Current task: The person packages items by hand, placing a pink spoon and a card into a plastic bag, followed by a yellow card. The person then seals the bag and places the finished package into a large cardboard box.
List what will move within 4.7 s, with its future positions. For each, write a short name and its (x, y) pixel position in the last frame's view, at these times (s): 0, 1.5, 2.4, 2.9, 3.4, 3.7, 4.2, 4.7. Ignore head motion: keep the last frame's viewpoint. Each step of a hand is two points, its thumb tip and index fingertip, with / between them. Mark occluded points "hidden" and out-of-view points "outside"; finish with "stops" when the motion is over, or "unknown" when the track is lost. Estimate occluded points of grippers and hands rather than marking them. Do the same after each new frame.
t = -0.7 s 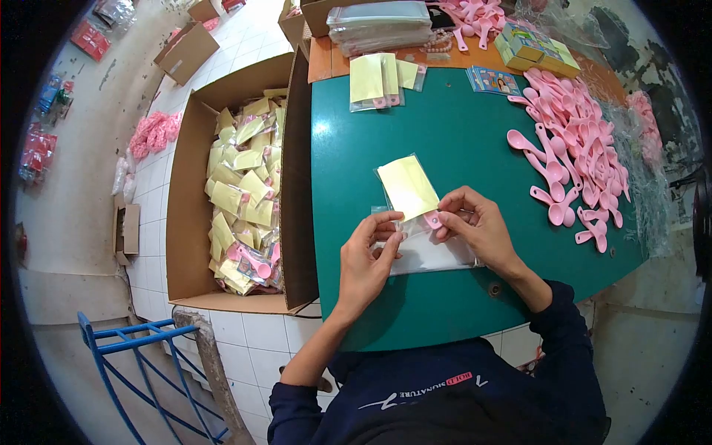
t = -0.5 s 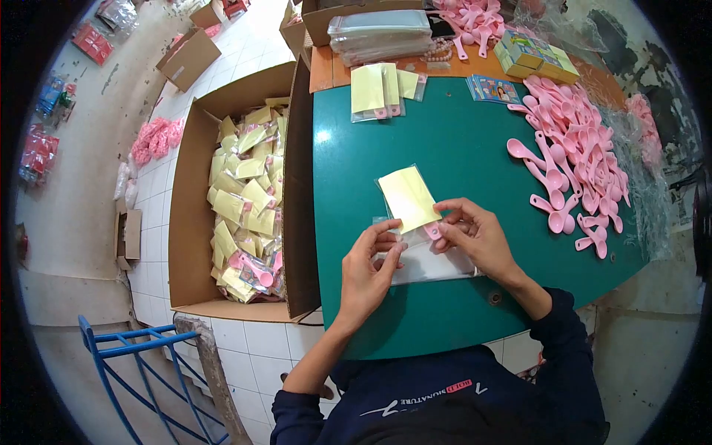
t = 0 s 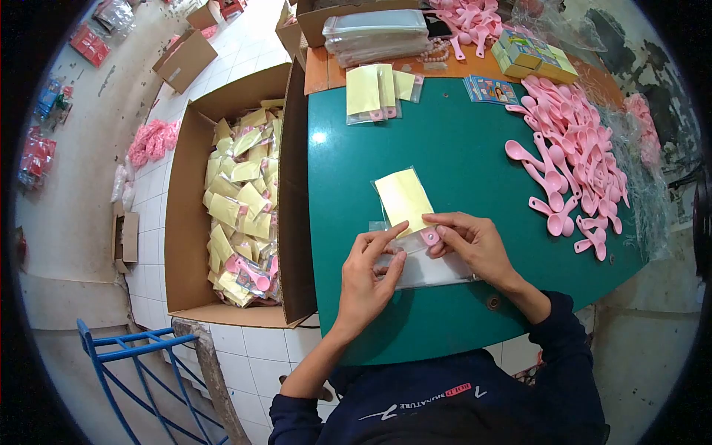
clear packet with yellow card and pink spoon: (405, 205) (378, 209) (423, 191) (423, 189) (422, 190) (422, 191) (423, 193) (404, 72)
left hand: (402, 254)/(403, 224) (371, 206)/(358, 188) (408, 235)/(402, 223) (412, 227)/(405, 222) (409, 222)/(400, 215) (408, 218)/(398, 208) (404, 222)/(395, 196) (381, 208)/(383, 191)
right hand: (439, 231)/(425, 215) (446, 243)/(447, 237) (453, 219)/(454, 213) (450, 205)/(452, 205) (447, 204)/(450, 205) (448, 204)/(452, 200) (448, 208)/(443, 192) (451, 96)/(447, 88)

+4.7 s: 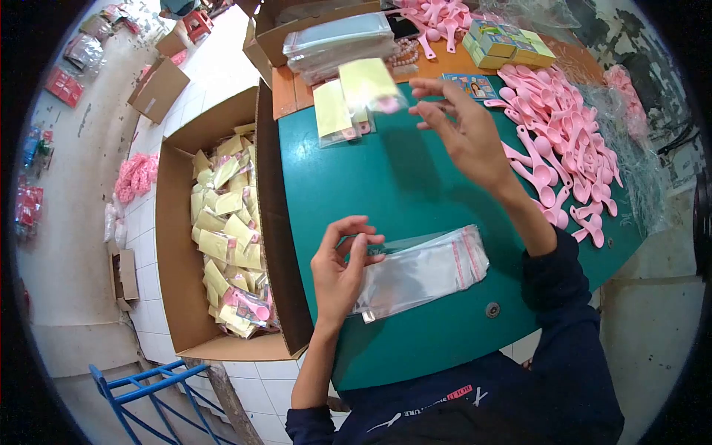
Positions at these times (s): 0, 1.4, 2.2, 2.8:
clear packet with yellow card and pink spoon: (370, 86) (375, 102) stops
pink plastic spoon: (514, 155) (475, 197) (445, 246) (392, 264)
clear plastic bag: (421, 267) (413, 268) (426, 268) (411, 226)
left hand: (364, 237)/(364, 219) (420, 239)/(410, 221) (429, 233)/(431, 214) (377, 210)/(410, 214)
right hand: (423, 109)/(418, 100) (507, 180)/(506, 165) (465, 220)/(480, 198) (461, 76)/(467, 78)

